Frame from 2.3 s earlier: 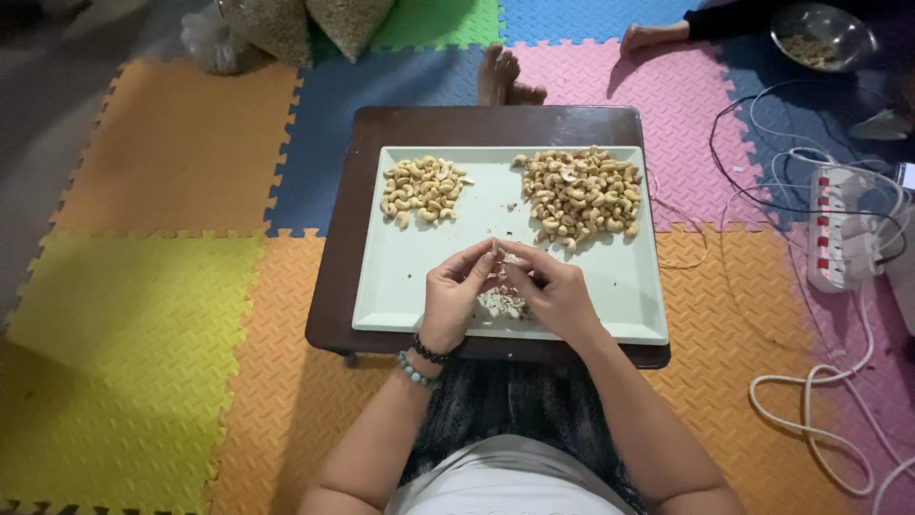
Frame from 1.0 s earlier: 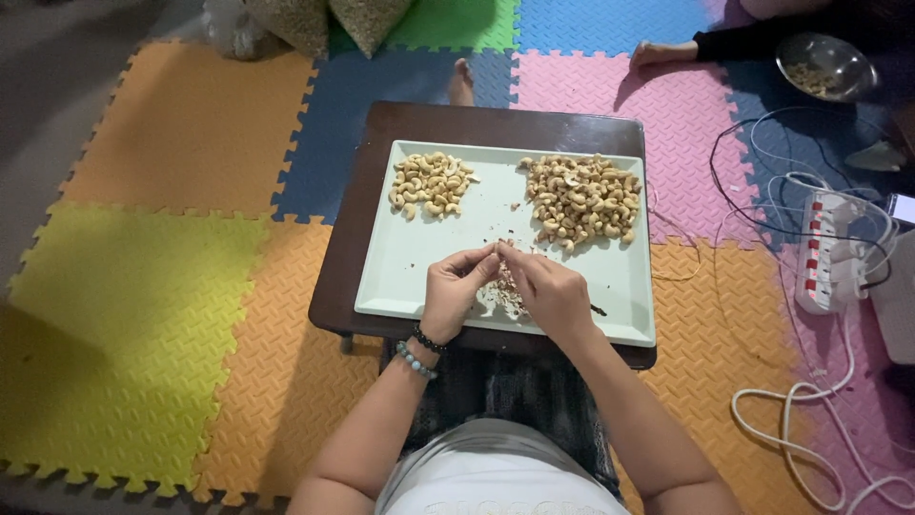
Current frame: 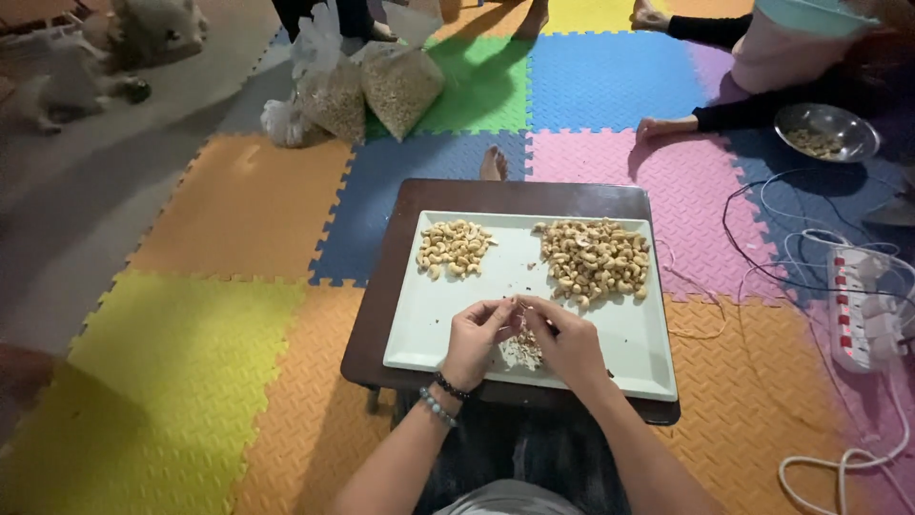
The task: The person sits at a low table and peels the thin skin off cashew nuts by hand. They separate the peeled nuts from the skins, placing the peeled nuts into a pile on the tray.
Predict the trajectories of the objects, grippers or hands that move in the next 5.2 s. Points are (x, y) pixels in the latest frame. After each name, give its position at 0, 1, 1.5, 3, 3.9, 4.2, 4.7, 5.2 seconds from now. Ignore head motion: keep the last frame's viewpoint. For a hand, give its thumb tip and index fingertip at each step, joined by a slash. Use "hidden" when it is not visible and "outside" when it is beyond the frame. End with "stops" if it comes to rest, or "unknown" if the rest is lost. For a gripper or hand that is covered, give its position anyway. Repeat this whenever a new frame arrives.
small black peeling knife: (552, 329) (651, 338) (554, 303) (553, 322) (676, 317) (677, 319) (597, 269) (598, 287)
cashew nut: hidden hidden (523, 299) (495, 310) hidden hidden hidden hidden
left hand: (512, 300)/(517, 304) (500, 282)/(529, 262) (524, 298)/(525, 276) (498, 290)/(504, 300) (499, 253)/(495, 235) (523, 269)/(548, 253) (547, 267)/(551, 242) (543, 271)/(551, 258)
right hand: (526, 315)/(520, 299) (574, 291)/(562, 262) (526, 301)/(533, 257) (530, 315)/(530, 290) (592, 270)/(599, 229) (593, 276)/(594, 234) (575, 264)/(584, 228) (584, 267)/(585, 240)

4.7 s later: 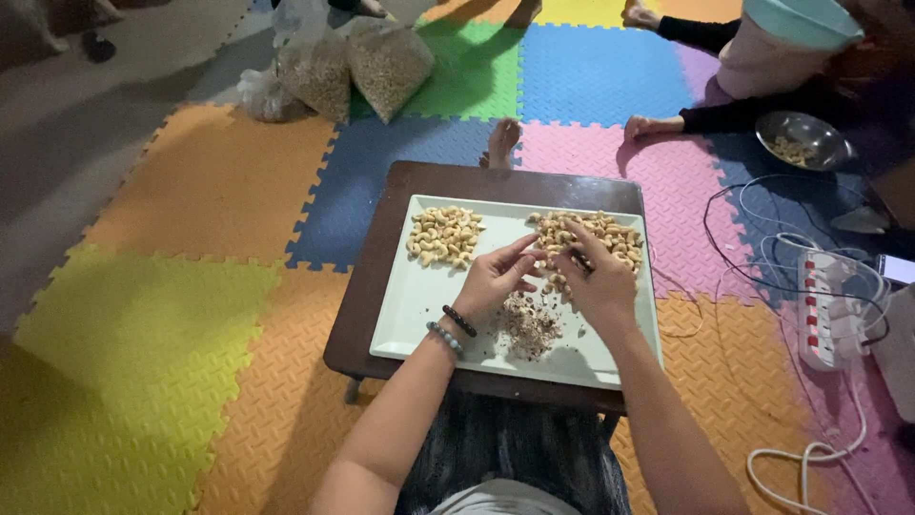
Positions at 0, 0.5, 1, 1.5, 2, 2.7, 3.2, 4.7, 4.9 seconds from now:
small black peeling knife: (582, 260) (584, 278) (567, 296) (547, 310) (544, 316) stops
cashew nut: (549, 256) (537, 262) (536, 268) (512, 293) stops
left hand: (534, 259)/(537, 234) (530, 264)/(537, 251) (532, 269)/(533, 255) (519, 298)/(507, 283) (514, 304)/(505, 291) (514, 305)/(504, 291) (516, 305)/(506, 286) (507, 302)/(503, 282) (507, 302)/(505, 285)
right hand: (560, 256)/(569, 220) (570, 258)/(571, 232) (543, 280)/(537, 263) (520, 301)/(515, 283) (518, 299)/(508, 285) (515, 302)/(510, 293) stops

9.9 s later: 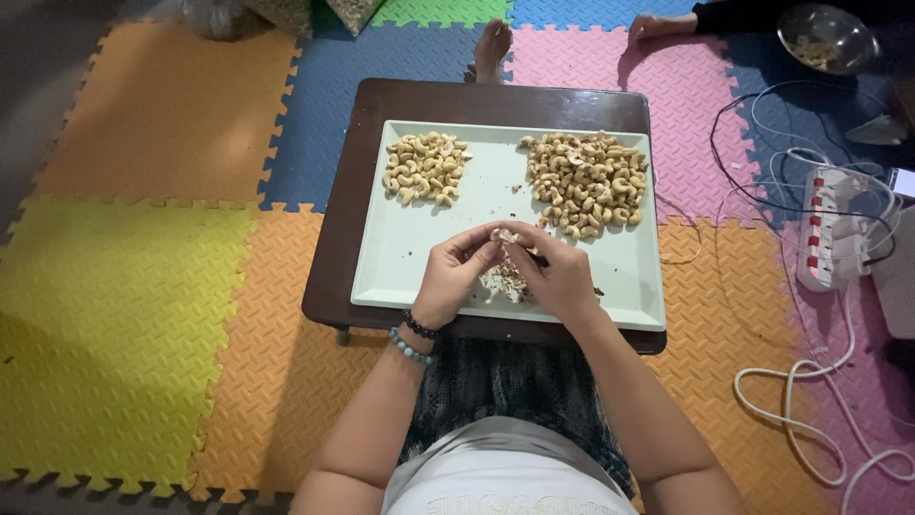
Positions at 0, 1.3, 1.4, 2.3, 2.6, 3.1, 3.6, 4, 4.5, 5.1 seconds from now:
small black peeling knife: (539, 259) (602, 287) (603, 287) (605, 288) (546, 258) stops

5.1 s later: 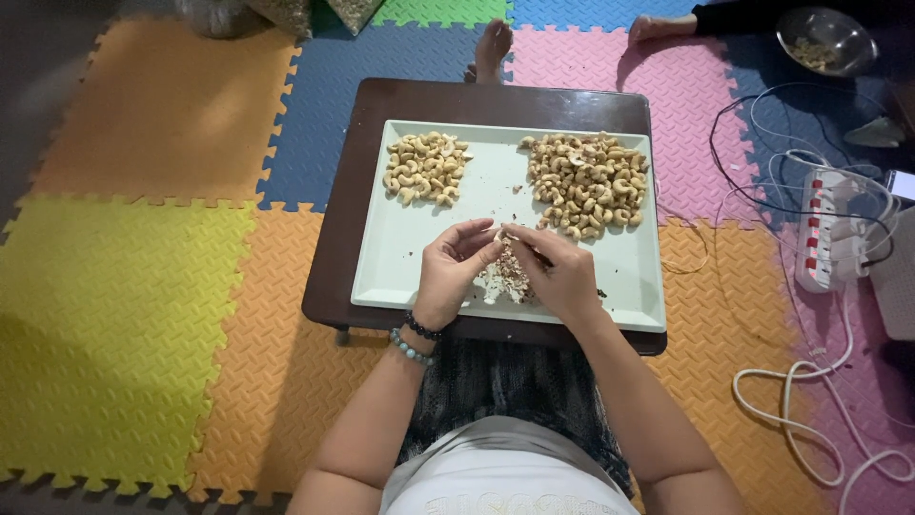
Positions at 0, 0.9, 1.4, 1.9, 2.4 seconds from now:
small black peeling knife: (542, 259) (540, 262) (601, 292) (607, 289) (543, 262)

